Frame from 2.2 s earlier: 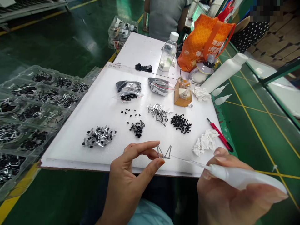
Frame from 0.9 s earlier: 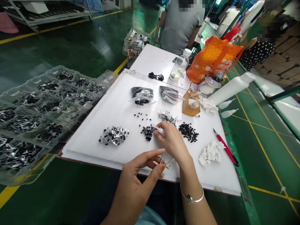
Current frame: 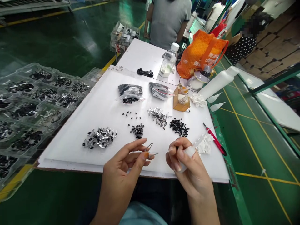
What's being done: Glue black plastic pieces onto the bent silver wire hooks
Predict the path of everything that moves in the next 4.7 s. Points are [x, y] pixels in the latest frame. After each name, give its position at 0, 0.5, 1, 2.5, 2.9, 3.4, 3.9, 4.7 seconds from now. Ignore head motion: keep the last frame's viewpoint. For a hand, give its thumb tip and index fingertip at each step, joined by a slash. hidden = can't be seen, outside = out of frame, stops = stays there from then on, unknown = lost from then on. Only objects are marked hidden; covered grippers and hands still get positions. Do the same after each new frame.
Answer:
white squeeze glue bottle: [187, 156] [186, 161] [186, 165] [184, 164] [184, 161] [195, 103] [198, 102] [204, 152]
bent silver wire hook: [150, 151] [157, 152] [162, 153] [169, 156] [168, 156] [158, 160] [155, 159] [152, 153]
small black plastic piece: [177, 148] [178, 151] [174, 154] [167, 158] [166, 156] [154, 153] hidden hidden
long thin metal needle: [172, 94] [172, 94] [172, 94] [172, 94] [172, 94] [172, 94] [173, 95] [178, 140]
left hand: [148, 150]/[146, 140] [155, 152]/[157, 145] [159, 155]/[163, 152] [166, 161]/[171, 155] [167, 157]/[168, 155] [157, 152]/[154, 154] [155, 151]/[152, 157] [150, 147]/[149, 152]
right hand: [178, 149]/[176, 146] [177, 152]/[178, 147] [173, 154]/[178, 154] [167, 158]/[173, 156] [170, 157]/[175, 154] [181, 96]/[183, 94] [190, 91]/[187, 96] [211, 133]/[199, 137]

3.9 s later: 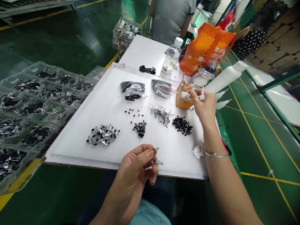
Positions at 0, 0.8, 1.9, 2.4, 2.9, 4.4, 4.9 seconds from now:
white squeeze glue bottle: [202, 99] [208, 150] [184, 157] [188, 153] [197, 137] [197, 137] [204, 158]
bent silver wire hook: [157, 157] [154, 151] [162, 154] [166, 161] [167, 166] [153, 146] [156, 145]
small black plastic piece: hidden hidden hidden [162, 156] [162, 159] [147, 144] [150, 144]
small black plastic piece: hidden hidden hidden hidden hidden [186, 133] [198, 148]
long thin metal needle: [176, 92] [181, 138] [176, 91] stops
left hand: [157, 148]/[154, 155] [152, 144]/[151, 149] [159, 154]/[160, 156] [165, 156]/[166, 144] [165, 159]/[171, 152] [154, 145]/[148, 135] [158, 146]/[150, 134]
right hand: [194, 88]/[191, 93] [216, 131]/[203, 135] [165, 148]/[163, 154] [168, 146]/[167, 151] [185, 131]/[187, 131] [186, 130]/[188, 133] [201, 145]/[194, 146]

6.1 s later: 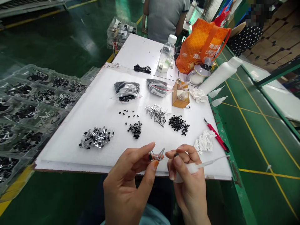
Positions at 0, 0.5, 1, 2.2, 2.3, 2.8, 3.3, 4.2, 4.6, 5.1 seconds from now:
white squeeze glue bottle: [186, 171] [182, 172] [184, 172] [205, 118] [202, 101] [195, 97] [210, 153] [202, 106] [182, 160] [181, 161]
bent silver wire hook: [157, 156] [160, 160] [163, 161] [151, 149] [150, 149] [148, 151] [152, 153] [152, 157] [167, 163] [166, 161]
small black plastic piece: [150, 157] [154, 162] hidden [144, 149] [143, 149] [141, 152] [144, 155] [144, 160] [145, 156] [145, 151]
small black plastic piece: [176, 155] [166, 162] [166, 162] [156, 151] [155, 152] [154, 153] [157, 154] [157, 156] [168, 162] [167, 161]
long thin metal needle: [171, 90] [171, 90] [171, 90] [171, 90] [171, 90] [172, 90] [182, 148] [174, 92] [170, 91] [170, 91]
left hand: [155, 159]/[155, 144] [156, 164]/[161, 150] [158, 165]/[168, 153] [152, 148]/[148, 138] [151, 148]/[145, 138] [147, 155]/[143, 142] [148, 156]/[147, 143] [146, 159]/[147, 146] [154, 164]/[173, 150] [154, 167]/[170, 158]
right hand: [175, 156]/[179, 153] [163, 166]/[167, 163] [164, 165]/[168, 163] [194, 106]/[191, 99] [186, 93]/[189, 88] [186, 86]/[186, 92] [224, 137]/[208, 145] [190, 93]/[190, 87] [169, 174]/[163, 160] [164, 169]/[162, 159]

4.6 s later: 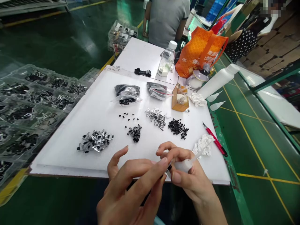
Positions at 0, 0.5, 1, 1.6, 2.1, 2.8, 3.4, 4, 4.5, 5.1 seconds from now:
white squeeze glue bottle: [183, 166] [182, 167] [189, 160] [175, 137] [170, 136] [180, 137] [187, 160] [217, 178] [213, 176] [219, 187]
bent silver wire hook: [168, 169] [167, 167] [150, 152] [91, 138] hidden hidden hidden hidden hidden hidden
bent silver wire hook: hidden hidden hidden hidden [160, 127] [162, 131] [152, 148] [149, 142] stops
small black plastic piece: [146, 161] [145, 157] [145, 153] hidden hidden hidden hidden hidden hidden hidden
small black plastic piece: [170, 168] [168, 167] [151, 151] hidden hidden hidden hidden hidden hidden hidden
left hand: [154, 170]/[176, 157] [155, 172]/[171, 164] [146, 153]/[150, 147] [92, 141]/[90, 131] [128, 148]/[134, 142] [134, 142]/[145, 137] [145, 150]/[151, 148] [147, 145]/[148, 134] stops
right hand: [171, 180]/[164, 166] [165, 175]/[162, 165] [187, 144]/[184, 148] [163, 133]/[164, 131] [162, 130]/[163, 134] [164, 130]/[164, 133] [200, 139]/[184, 132] [214, 161]/[209, 151] [205, 155]/[198, 149] [208, 167]/[200, 149]

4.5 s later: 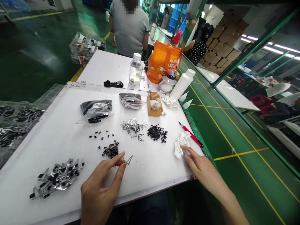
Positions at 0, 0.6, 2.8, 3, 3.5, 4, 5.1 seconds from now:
white squeeze glue bottle: [196, 172] [202, 181] [205, 212] [203, 210] [201, 204] [197, 205] [199, 206]
bent silver wire hook: [127, 161] [127, 159] [135, 185] stops
left hand: [124, 164]/[124, 153] [125, 164]/[123, 153] [130, 190]/[127, 175] stops
right hand: [186, 154]/[180, 149] [190, 165]/[181, 150] outside/[168, 193] outside/[170, 191] outside/[169, 189] outside/[168, 189] outside/[171, 192]

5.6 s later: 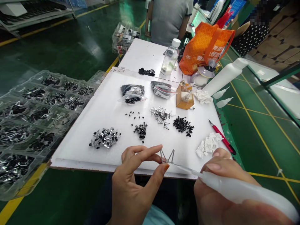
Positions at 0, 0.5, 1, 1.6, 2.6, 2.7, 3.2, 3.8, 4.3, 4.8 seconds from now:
white squeeze glue bottle: [245, 193] [256, 189] [254, 190] [253, 189] [224, 155] [190, 138] [152, 125] [160, 124] [183, 150] [187, 155]
bent silver wire hook: [167, 158] [166, 157] [166, 157] [166, 157] [164, 156] [163, 157] [155, 157] [149, 154] [152, 150] [156, 151]
small black plastic piece: hidden hidden hidden hidden hidden hidden hidden [150, 125] [177, 142] [179, 148]
left hand: [161, 162]/[163, 147] [161, 159]/[162, 145] [161, 160]/[163, 145] [160, 160]/[162, 146] [159, 159]/[160, 146] [159, 160]/[160, 148] [151, 159]/[151, 147] [147, 153]/[148, 143] [151, 151]/[150, 142] [155, 151]/[157, 142]
right hand: outside/[203, 172] outside/[223, 171] outside/[218, 172] [295, 224]/[221, 172] [220, 150]/[204, 140] [185, 137]/[181, 130] [149, 125]/[148, 127] [152, 126]/[153, 128] [177, 143]/[176, 141] [178, 150]/[177, 145]

